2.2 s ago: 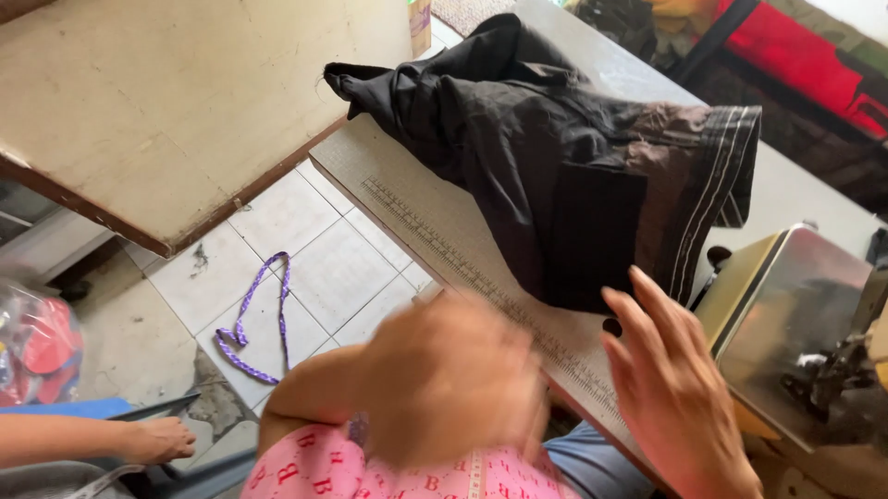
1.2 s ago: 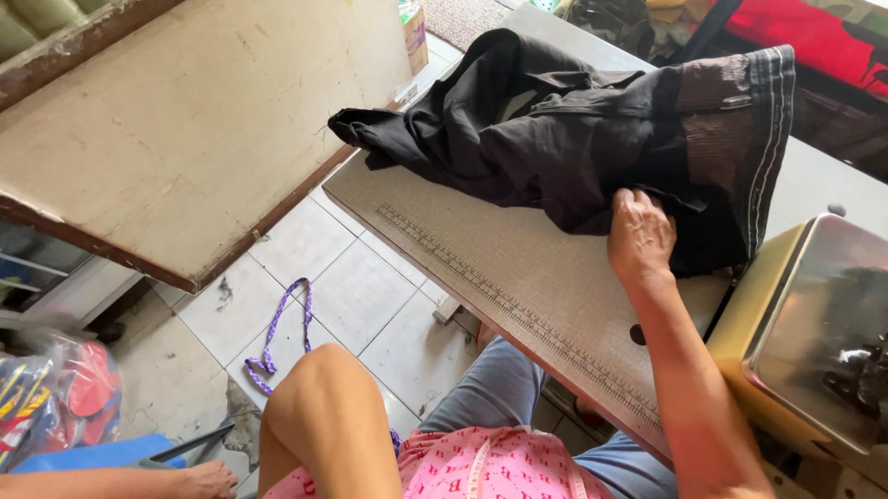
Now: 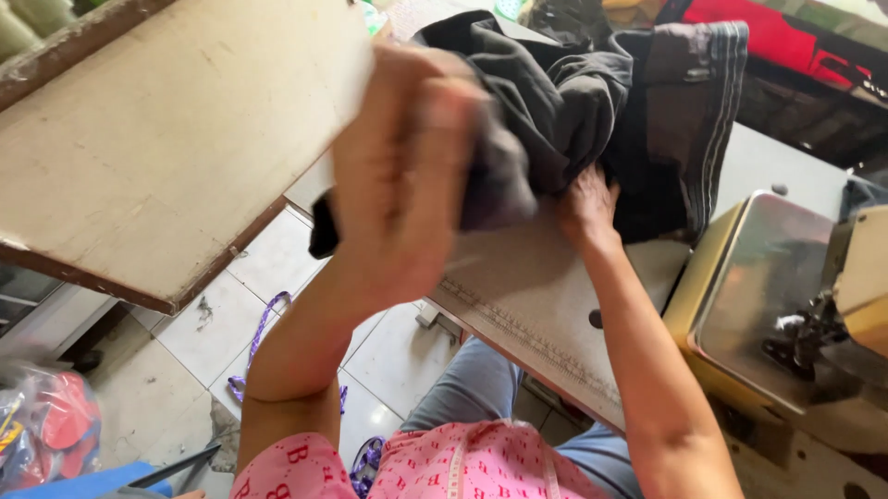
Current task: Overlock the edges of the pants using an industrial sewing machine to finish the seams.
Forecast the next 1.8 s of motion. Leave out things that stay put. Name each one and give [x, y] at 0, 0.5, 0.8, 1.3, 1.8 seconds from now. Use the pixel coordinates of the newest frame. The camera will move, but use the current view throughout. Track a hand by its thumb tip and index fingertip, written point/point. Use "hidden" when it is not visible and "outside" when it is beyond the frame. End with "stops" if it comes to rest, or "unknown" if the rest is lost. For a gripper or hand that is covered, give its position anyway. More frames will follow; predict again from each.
dark gray pants: [562, 125] [584, 181] [597, 203] [602, 204] [784, 202]
left hand: [451, 96]/[468, 112] [638, 306]/[637, 299] [626, 330]/[652, 329] [585, 283]/[585, 270] [439, 136]/[457, 148]
right hand: [552, 190]/[571, 149] [594, 372]/[592, 323] [622, 382]/[622, 359] [595, 368]/[607, 357] [671, 290]/[703, 280]

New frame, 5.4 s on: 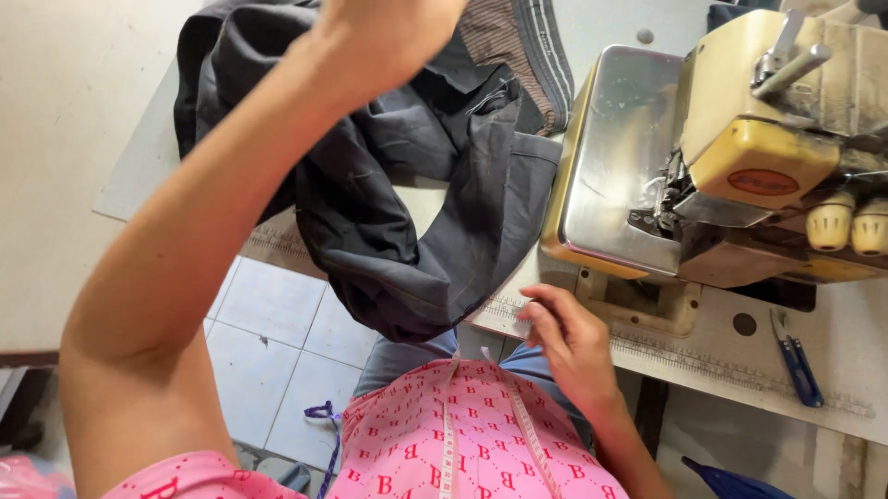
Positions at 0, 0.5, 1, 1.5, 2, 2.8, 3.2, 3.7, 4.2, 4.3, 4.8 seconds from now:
dark gray pants: [375, 159] [382, 151] [372, 125] [386, 156] [389, 160] [408, 158] [398, 160] [417, 156] [403, 161] [405, 163] [421, 162]
right hand: [530, 308]/[522, 293] [497, 253]/[504, 249] [420, 296]/[418, 288] [548, 385]/[573, 397] [558, 320]/[571, 324] [627, 316]/[603, 311] [570, 332]/[563, 330] [581, 370]/[587, 369] [566, 365]/[568, 362] [565, 368]/[569, 368] [601, 358]/[593, 349]

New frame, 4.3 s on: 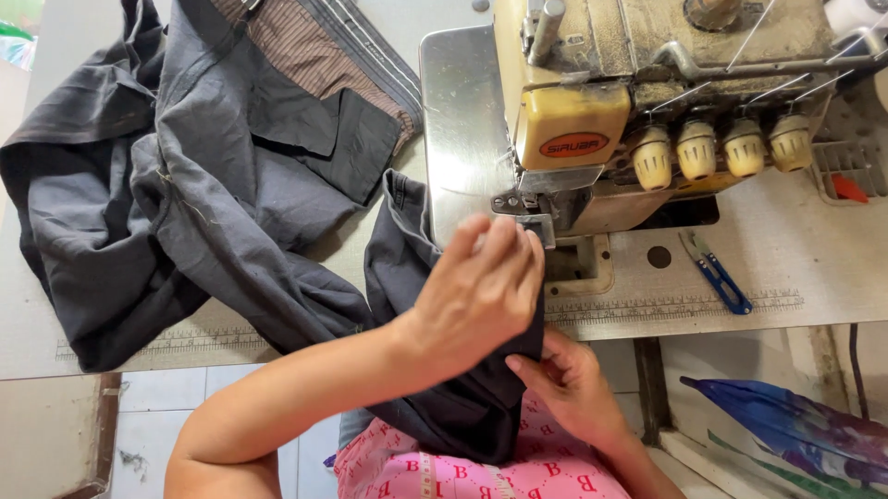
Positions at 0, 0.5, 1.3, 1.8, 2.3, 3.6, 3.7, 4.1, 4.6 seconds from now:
dark gray pants: [264, 229] [273, 226] [290, 223] [302, 223] [302, 214] [277, 218] [271, 223] [269, 225] [287, 219]
left hand: [527, 255]/[530, 238] [520, 244]/[536, 218] [525, 220]/[534, 210] [519, 226]/[528, 217] [518, 226]/[531, 216] [514, 223]/[530, 214] [511, 223]/[525, 213] [516, 223]/[517, 221] [500, 233]/[527, 224]
right hand: [513, 363]/[517, 361] [536, 346]/[527, 339] [523, 329]/[552, 346] [626, 330]/[624, 319] [821, 351]/[807, 333] [791, 335]/[826, 324] [798, 346]/[839, 335] [654, 298]/[651, 280] [523, 304]/[518, 279]

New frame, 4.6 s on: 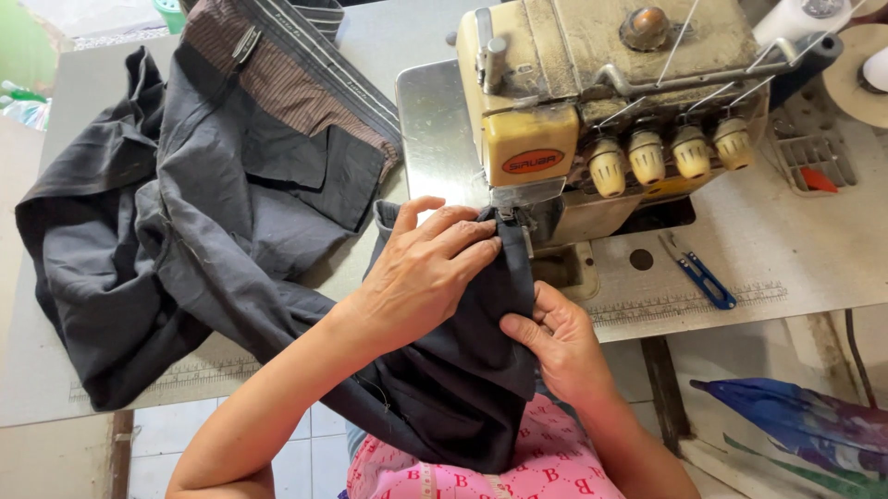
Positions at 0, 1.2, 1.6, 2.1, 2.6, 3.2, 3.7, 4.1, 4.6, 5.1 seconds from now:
left hand: [471, 255]/[495, 245] [477, 249]/[491, 239] [477, 251]/[490, 234] [484, 260]/[484, 269] [489, 269]/[499, 252] [479, 267]/[500, 249] [471, 250]/[492, 233] [468, 240]/[491, 224] stops
right hand: [502, 320]/[497, 297] [506, 313]/[507, 313] [507, 322]/[508, 319] [505, 355]/[510, 346] [507, 377]/[524, 385] [509, 375]/[531, 389] [509, 362]/[529, 374] [512, 354]/[528, 364] [507, 349]/[515, 350] [506, 348]/[516, 351]

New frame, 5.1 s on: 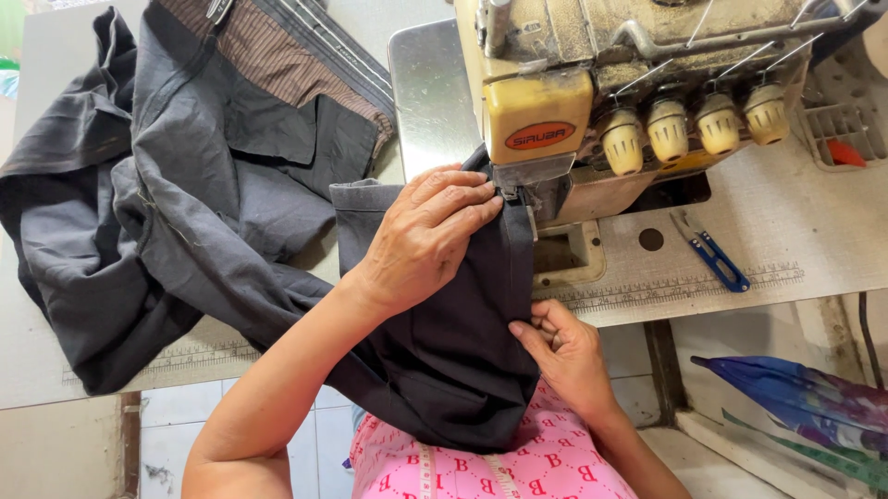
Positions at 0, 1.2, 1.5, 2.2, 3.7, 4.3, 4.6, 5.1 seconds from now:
dark gray pants: [257, 243] [272, 238] [266, 243] [263, 234] [261, 231] [261, 230] [260, 231] [272, 224]
left hand: [476, 216]/[499, 204] [496, 248]/[509, 225] [495, 246]/[508, 222] [474, 213]/[499, 182] [463, 159]/[480, 144] [464, 158]/[478, 148] [461, 165]/[470, 153] [489, 257]/[514, 231]
right hand: [515, 327]/[526, 330] [517, 377]/[561, 388] [519, 374]/[557, 386] [520, 349]/[559, 364] [523, 311]/[531, 314] [526, 306]/[522, 304] [518, 334]/[528, 338] [527, 388]/[527, 379]

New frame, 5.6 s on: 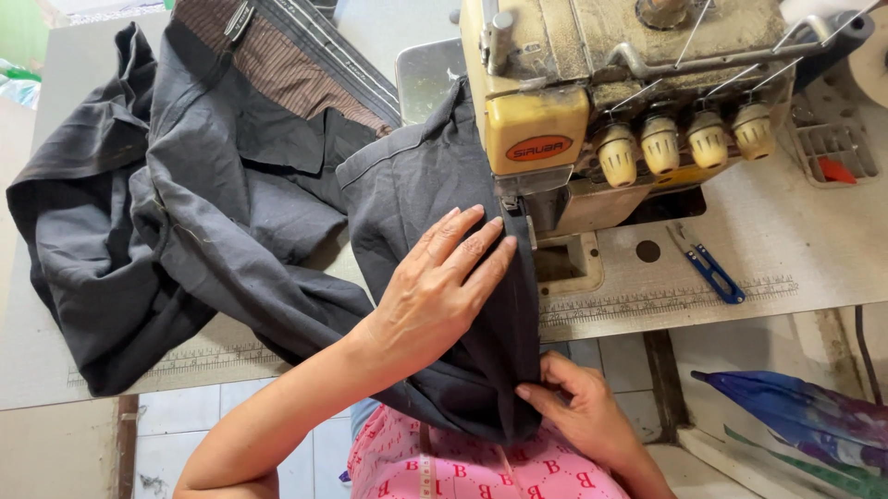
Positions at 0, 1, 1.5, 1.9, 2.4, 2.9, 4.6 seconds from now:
dark gray pants: [277, 229] [276, 223] [273, 225] [267, 220] [269, 213] [268, 210] [353, 233]
left hand: [493, 265]/[512, 239] [480, 240]/[489, 212] [471, 211]/[482, 185] [469, 185]/[475, 159] [466, 151]/[467, 127] [467, 132]/[465, 107] [263, 245]/[242, 168]
right hand: [523, 389]/[551, 397] [523, 379]/[545, 392] [520, 355]/[542, 371] [519, 333]/[530, 341] [517, 299]/[521, 298] [532, 276]/[540, 279] unknown

